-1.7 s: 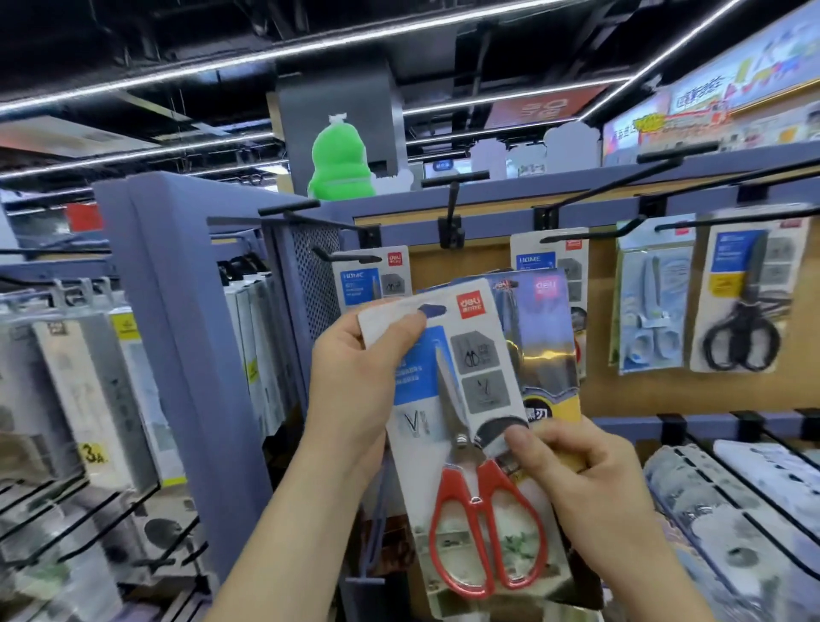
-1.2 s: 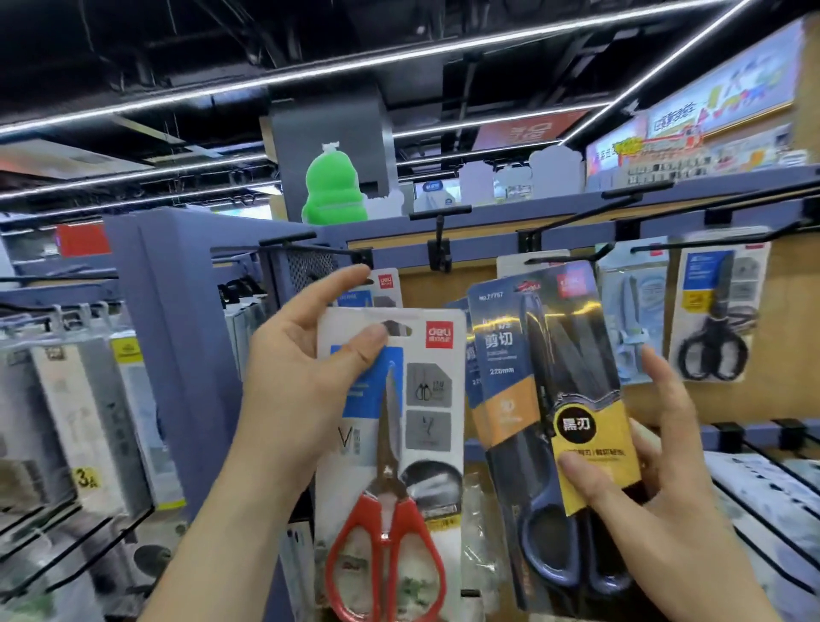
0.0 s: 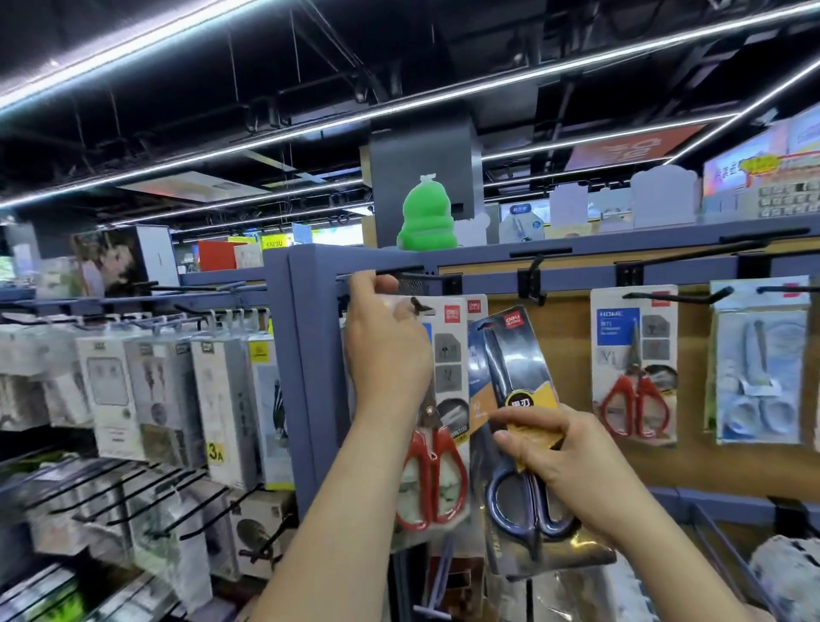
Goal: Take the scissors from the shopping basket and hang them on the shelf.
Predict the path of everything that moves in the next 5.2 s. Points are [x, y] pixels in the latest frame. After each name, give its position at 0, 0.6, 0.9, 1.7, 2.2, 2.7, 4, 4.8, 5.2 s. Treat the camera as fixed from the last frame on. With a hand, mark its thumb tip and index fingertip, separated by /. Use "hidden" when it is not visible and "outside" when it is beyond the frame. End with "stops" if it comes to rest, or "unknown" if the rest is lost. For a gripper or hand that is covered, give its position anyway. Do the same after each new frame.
red-handled scissors on white card: [425, 417] [454, 382] [458, 360] stops
blue-handled scissors on black and yellow card: [525, 436] [565, 438] [566, 446] [529, 489] [473, 541] [497, 554] [518, 487] [581, 449] [586, 446]
blue-handled scissors on black and yellow card: hidden [498, 390] [513, 394] [579, 410] [561, 427] [558, 412] [533, 332] hidden hidden
left hand: [392, 296]/[392, 282] [482, 380]/[465, 320] [477, 368]/[467, 327] [458, 371]/[474, 365] [441, 411]/[439, 389] [489, 459]/[490, 443] [479, 387]/[463, 367] [549, 279]/[549, 275] [564, 270]/[559, 278]
right hand: [491, 437]/[486, 421] [559, 444]/[579, 376] [570, 455]/[605, 387] [611, 511]/[590, 475] [611, 422]/[612, 417] [605, 444]/[610, 435] [541, 541]/[531, 512] [585, 510]/[569, 473] [601, 517]/[590, 466]

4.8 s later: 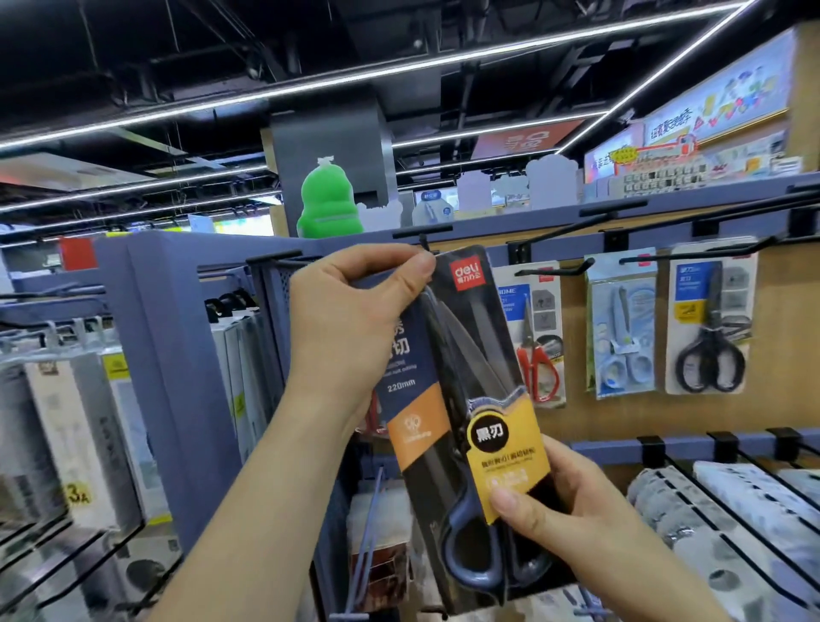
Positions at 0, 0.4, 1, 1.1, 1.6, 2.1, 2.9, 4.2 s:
blue-handled scissors on black and yellow card: [468, 430] [475, 424] [466, 422] [463, 407] [441, 368] [434, 362] hidden hidden
left hand: [433, 260]/[432, 255] [450, 250]/[446, 259] [435, 368]/[405, 300] [432, 391]/[419, 332] [421, 368]/[416, 324] [477, 458]/[504, 453] unknown
right hand: [479, 487]/[466, 452] [495, 489]/[483, 442] [483, 466]/[482, 431] [476, 446]/[481, 410] [501, 441]/[499, 404] [604, 544]/[578, 536] unknown

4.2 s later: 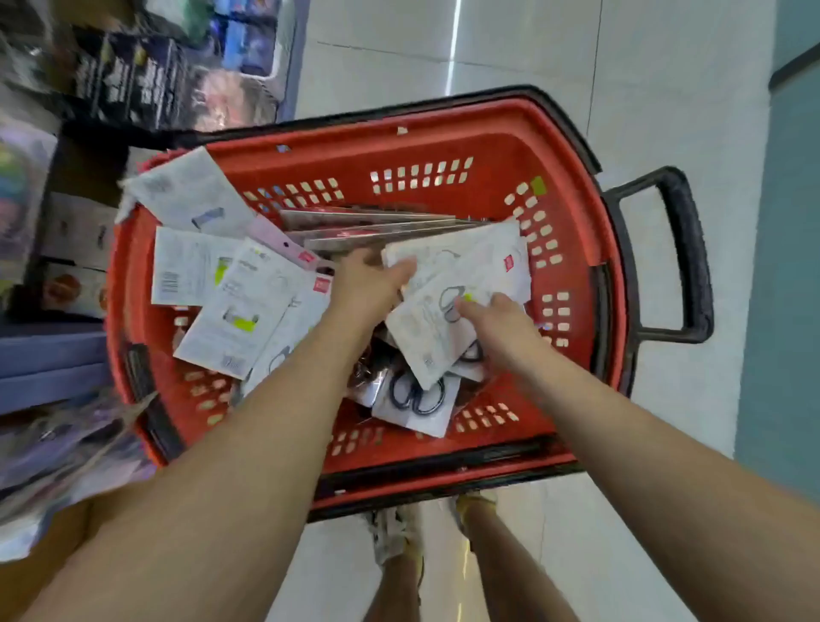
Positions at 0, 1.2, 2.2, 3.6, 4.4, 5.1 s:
red-handled scissors on white card: [455, 308] [492, 311] [436, 276] hidden hidden hidden
red-handled scissors on white card: hidden [436, 279] [374, 279] hidden hidden hidden
red-handled scissors on white card: hidden [543, 374] [585, 300] hidden hidden hidden
left hand: [416, 259]/[407, 260] [444, 334]/[441, 319] [408, 314]/[405, 315] unknown
right hand: [451, 296]/[469, 304] [520, 318]/[522, 308] [583, 320]/[563, 297] unknown

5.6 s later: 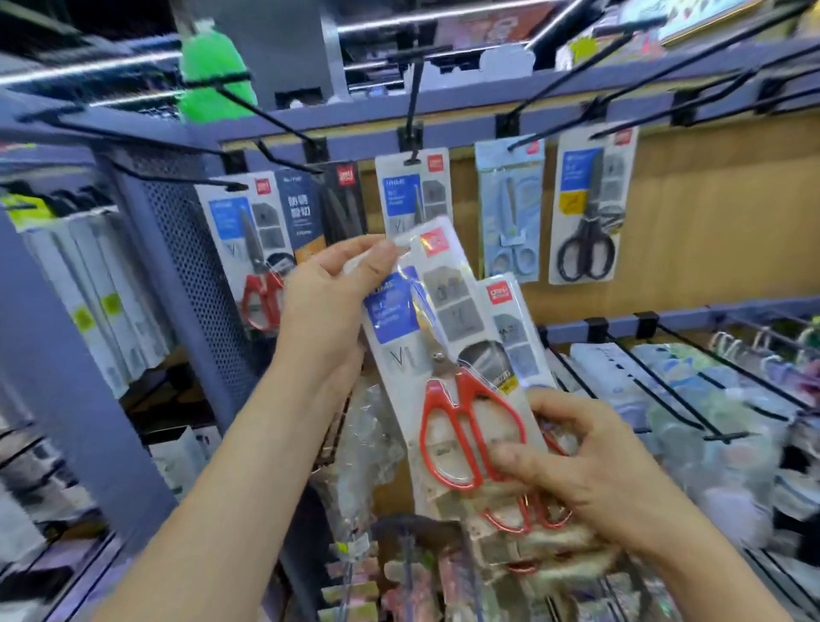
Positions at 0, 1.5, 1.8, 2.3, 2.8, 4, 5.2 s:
red-handled scissors on white card: [442, 359] [438, 211] [462, 170] [462, 170] hidden hidden hidden
red-handled scissors on white card: [519, 372] [554, 322] [517, 329] [473, 323] [443, 245] [419, 233] [454, 136]
red-handled scissors on white card: hidden [547, 420] [530, 439] [526, 302] [516, 341] [541, 294] [452, 267]
red-handled scissors on white card: hidden [558, 448] [538, 464] [542, 468] [526, 455] [594, 265] [516, 322]
left hand: [394, 250]/[400, 249] [402, 261]/[391, 211] [442, 237]/[442, 227] [421, 227]/[418, 229] [408, 115]/[402, 107] [396, 232]/[394, 193] [404, 161]/[412, 157]
right hand: [474, 450]/[477, 430] [539, 333]/[603, 257] [519, 349]/[553, 283] [547, 333]/[519, 329] [523, 328]/[510, 315] [544, 301]/[568, 259] [529, 307]/[513, 290]

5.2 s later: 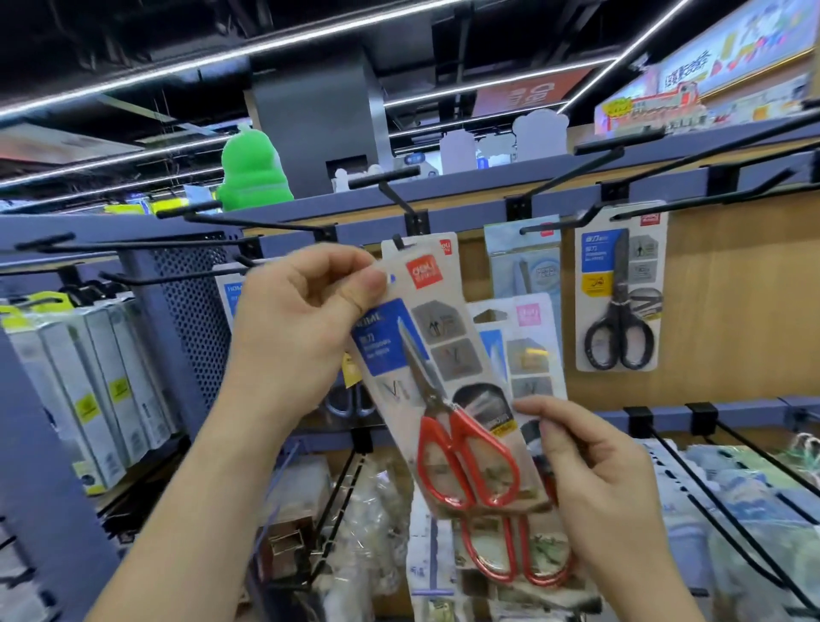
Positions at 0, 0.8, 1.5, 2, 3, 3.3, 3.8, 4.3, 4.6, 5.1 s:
red-handled scissors on white card: [436, 385] [433, 357] [425, 313] [435, 317] stops
red-handled scissors on white card: [519, 442] [474, 538] [547, 413] [467, 408] [160, 408] [161, 402] [158, 398] [213, 366] [247, 348] [246, 345]
left hand: [383, 271]/[389, 270] [404, 319]/[379, 233] [408, 316]/[396, 255] [436, 306]/[439, 292] [78, 288]/[88, 297] [62, 321]/[83, 293] [101, 317]/[96, 265] [256, 395]/[200, 337] [280, 372]/[229, 325] [279, 380]/[264, 358]
right hand: [538, 420]/[511, 408] [467, 412]/[449, 433] [571, 398]/[609, 349] [494, 415]/[487, 379] [212, 444]/[201, 445] [205, 443]/[189, 449] [193, 438]/[179, 446] [245, 438]/[232, 408] [303, 430]/[292, 403] [389, 470]/[364, 464]

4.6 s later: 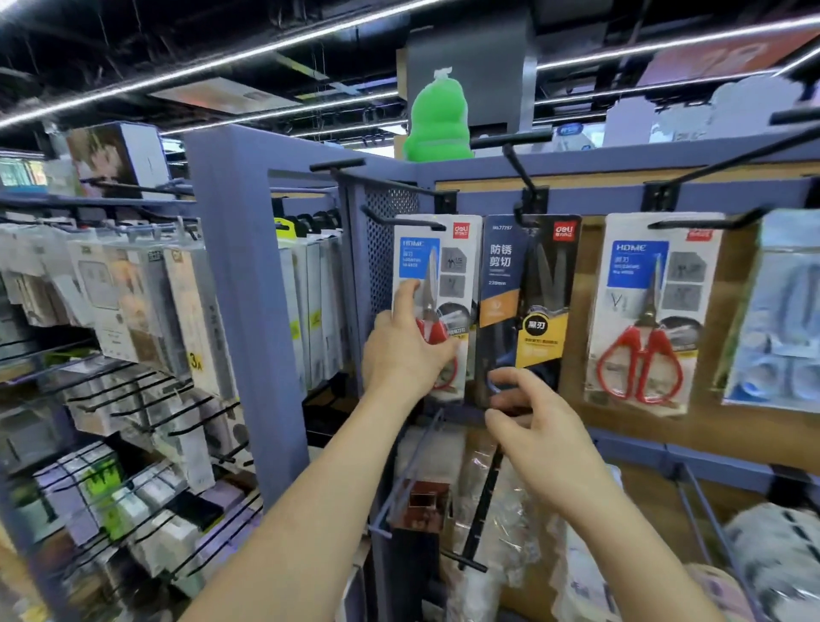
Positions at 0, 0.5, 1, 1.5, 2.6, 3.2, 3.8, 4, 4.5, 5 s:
red-handled scissors on white card: [433, 305] [441, 302] [494, 356] hidden hidden hidden hidden hidden hidden hidden
left hand: [456, 336]/[415, 278] [462, 345]/[449, 319] outside outside unknown
right hand: [486, 404]/[482, 373] [601, 480]/[580, 467] outside unknown

